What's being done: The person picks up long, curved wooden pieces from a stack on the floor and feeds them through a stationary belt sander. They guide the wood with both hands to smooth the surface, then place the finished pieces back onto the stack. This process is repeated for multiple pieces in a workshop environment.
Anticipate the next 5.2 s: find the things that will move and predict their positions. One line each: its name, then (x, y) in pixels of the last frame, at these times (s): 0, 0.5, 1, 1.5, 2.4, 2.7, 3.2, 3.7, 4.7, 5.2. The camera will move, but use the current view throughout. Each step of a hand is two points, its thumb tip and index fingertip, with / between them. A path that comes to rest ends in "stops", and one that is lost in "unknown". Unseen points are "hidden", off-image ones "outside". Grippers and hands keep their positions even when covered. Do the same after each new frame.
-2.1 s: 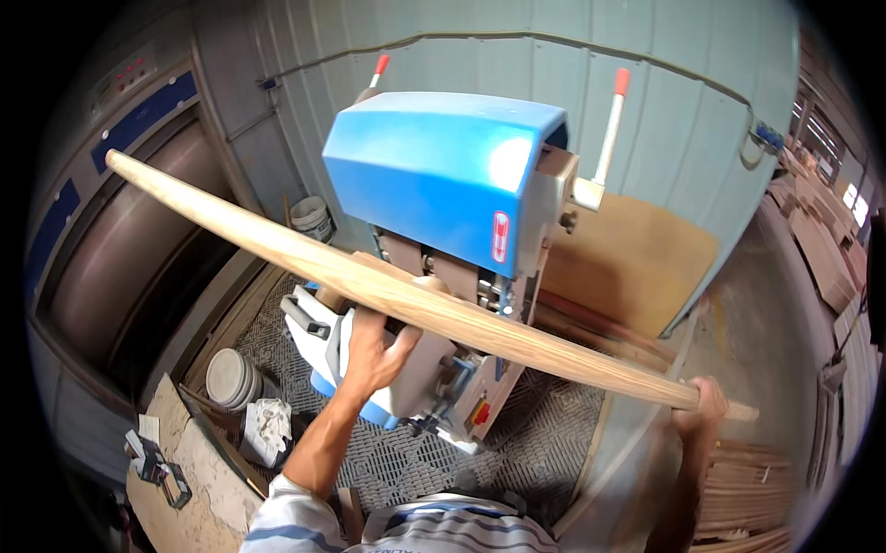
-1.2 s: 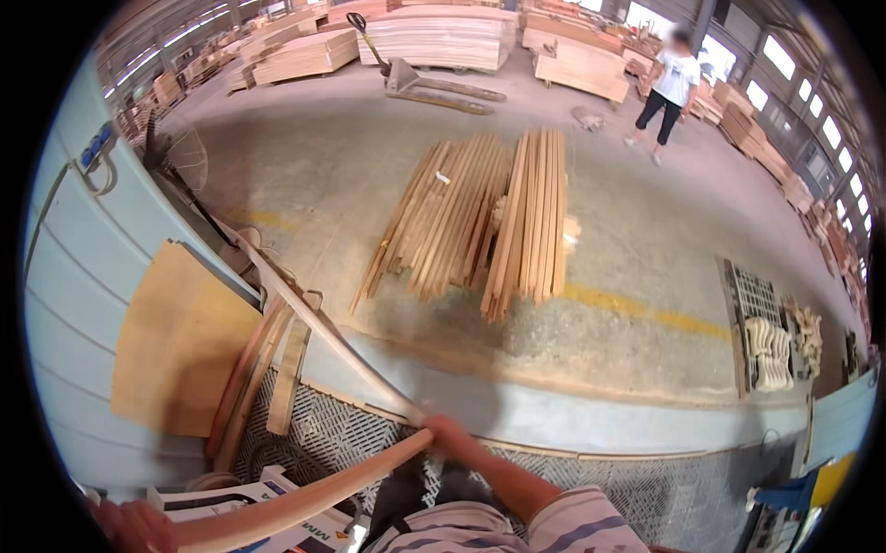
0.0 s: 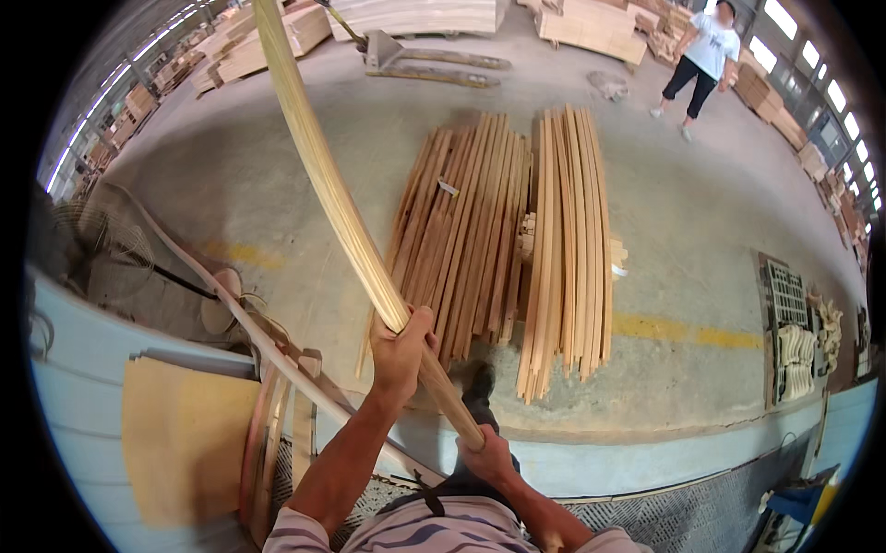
long curved pale wooden piece: (364, 263) (462, 202) (468, 227) (468, 243) (475, 257) (475, 257) hidden hidden hidden hidden
long curved brown wooden piece: (395, 235) (395, 235) (395, 235) (395, 235) (396, 282) (395, 283) (386, 244) (376, 223) (398, 216) (396, 167)
left hand: (427, 313)/(418, 318) (473, 276)/(468, 279) (463, 294)/(458, 298) (459, 304)/(452, 291) (374, 356)/(369, 349) (374, 355)/(368, 351) (355, 336)/(349, 341) (329, 343)/(329, 348) (347, 350)/(341, 345) (364, 370)/(355, 363)
right hand: (459, 446)/(472, 438) (442, 393)/(459, 399) (428, 370)/(440, 379) (437, 363)/(450, 359) (438, 370)/(444, 369) (440, 369)/(445, 368) (433, 364)/(438, 365) (425, 338)/(432, 339) (376, 224)/(374, 242) (368, 194)/(371, 211)

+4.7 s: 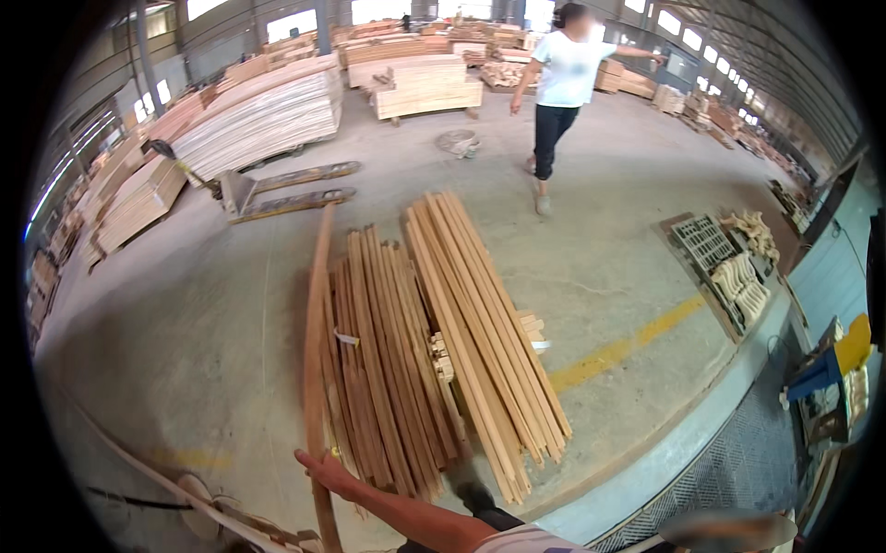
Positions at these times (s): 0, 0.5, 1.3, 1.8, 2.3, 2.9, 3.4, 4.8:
long curved brown wooden piece: (314, 394) (294, 365) outside hidden hidden hidden hidden hidden
left hand: (346, 547)/(336, 542) outside/(358, 551) outside unknown
right hand: (304, 449)/(310, 456) (294, 485)/(306, 493) outside unknown

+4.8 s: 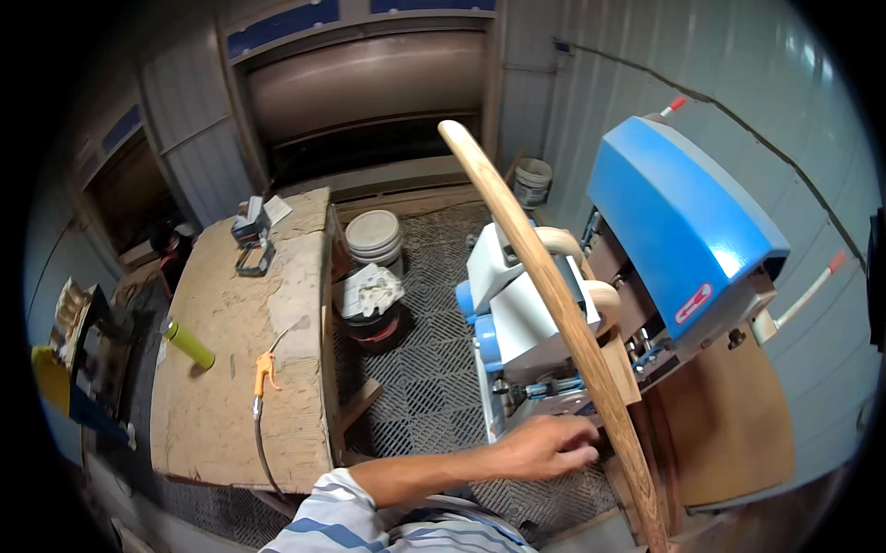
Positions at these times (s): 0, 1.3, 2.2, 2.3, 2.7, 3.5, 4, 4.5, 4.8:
long curved brown wooden piece: (591, 359) (645, 426) (626, 427) (628, 428) (629, 427) (626, 422) (624, 429) (630, 480) (622, 428)
left hand: (592, 455)/(588, 440) (506, 321)/(496, 316) (514, 309)/(506, 304) (525, 308)/(513, 302) (557, 299)/(539, 293) (575, 297)/(563, 291) (573, 305)/(563, 288) (533, 265)/(528, 256) (562, 297)/(553, 286)
right hand: (654, 549)/(664, 543) outside outside outside outside outside stops

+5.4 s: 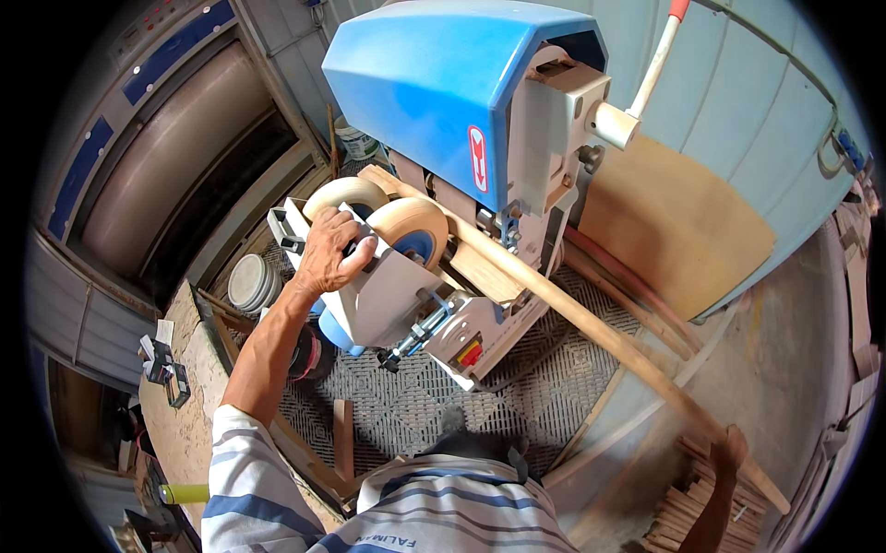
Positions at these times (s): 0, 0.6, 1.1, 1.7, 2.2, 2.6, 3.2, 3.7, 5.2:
long curved brown wooden piece: (565, 304) (566, 306) (565, 307) (566, 307) (565, 310) (595, 341) (581, 331) (562, 304) (545, 288)
left hand: (368, 245)/(356, 243) (369, 245)/(357, 242) (368, 242)/(358, 242) (369, 241)/(358, 240) (364, 243)/(355, 242) (352, 233)/(345, 238) (355, 234)/(348, 237) (370, 242)/(359, 242) (372, 242)/(361, 242)

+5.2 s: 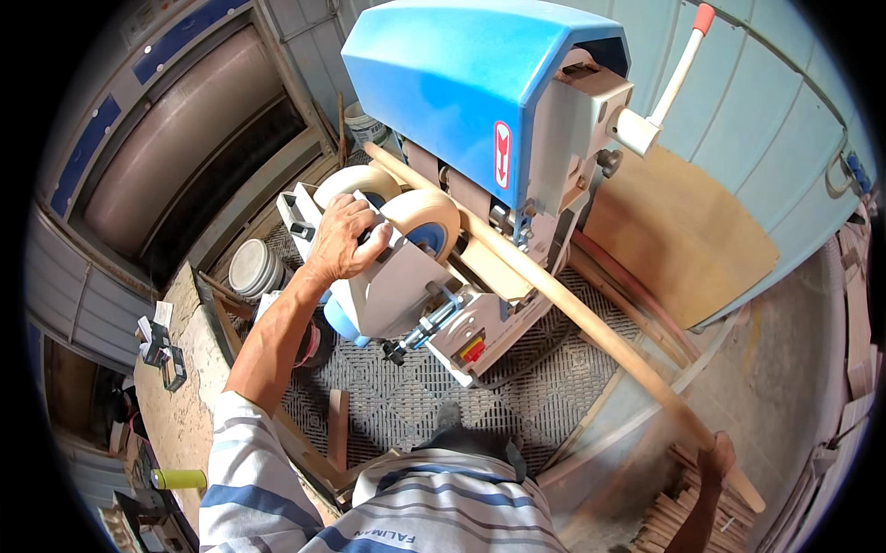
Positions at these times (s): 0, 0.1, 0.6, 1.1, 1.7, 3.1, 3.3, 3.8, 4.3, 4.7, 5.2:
long curved brown wooden piece: (551, 289) (551, 288) (535, 267) (549, 285) (543, 285) (585, 328) (582, 329) (543, 289) (550, 299) (553, 303) (530, 276)
left hand: (386, 232)/(373, 231) (383, 234)/(373, 234) (386, 233)/(376, 232) (389, 231)/(374, 232) (382, 231)/(370, 231) (349, 214)/(347, 206) (354, 215)/(345, 218) (379, 227)/(365, 229) (375, 241)/(368, 230) (362, 236)/(355, 230) (381, 239)/(357, 232)
right hand: (710, 440)/(714, 442) (711, 439)/(715, 442) (711, 441)/(717, 439) (702, 435)/(710, 441) (696, 438)/(705, 434) (682, 430)/(692, 422) (677, 432)/(688, 422) (683, 429)/(693, 423) (678, 434)/(689, 421) (674, 428)/(686, 412) (681, 420)/(688, 416)

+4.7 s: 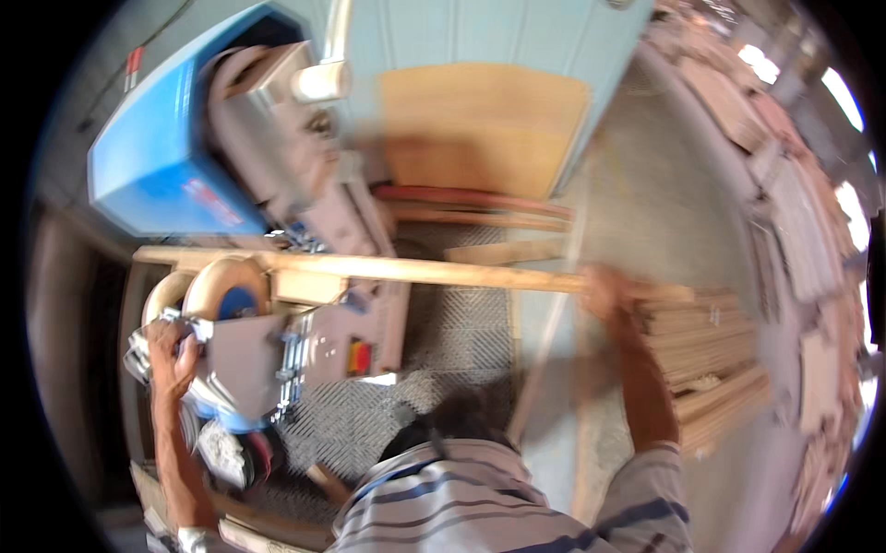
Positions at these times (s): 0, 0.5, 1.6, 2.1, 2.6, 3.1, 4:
long curved brown wooden piece: (395, 270) (359, 262) (352, 263) (392, 267) (344, 262) (381, 266) (324, 253)
sander's two-wheel feed roller carriage: (210, 336) (206, 338) (206, 337) (219, 333) (205, 341) (216, 334) (201, 357)
left hand: (193, 341)/(187, 339) (202, 334)/(187, 341) (200, 333)/(188, 336) (193, 327)/(181, 337) (199, 334)/(190, 337) (192, 330)/(180, 336) (205, 377)/(200, 383)
right hand: (587, 294)/(587, 273) (587, 284)/(590, 276) (575, 285)/(578, 274) (570, 290)/(575, 278) (573, 286)/(574, 276) (559, 287)/(561, 276) (558, 278)/(564, 274)

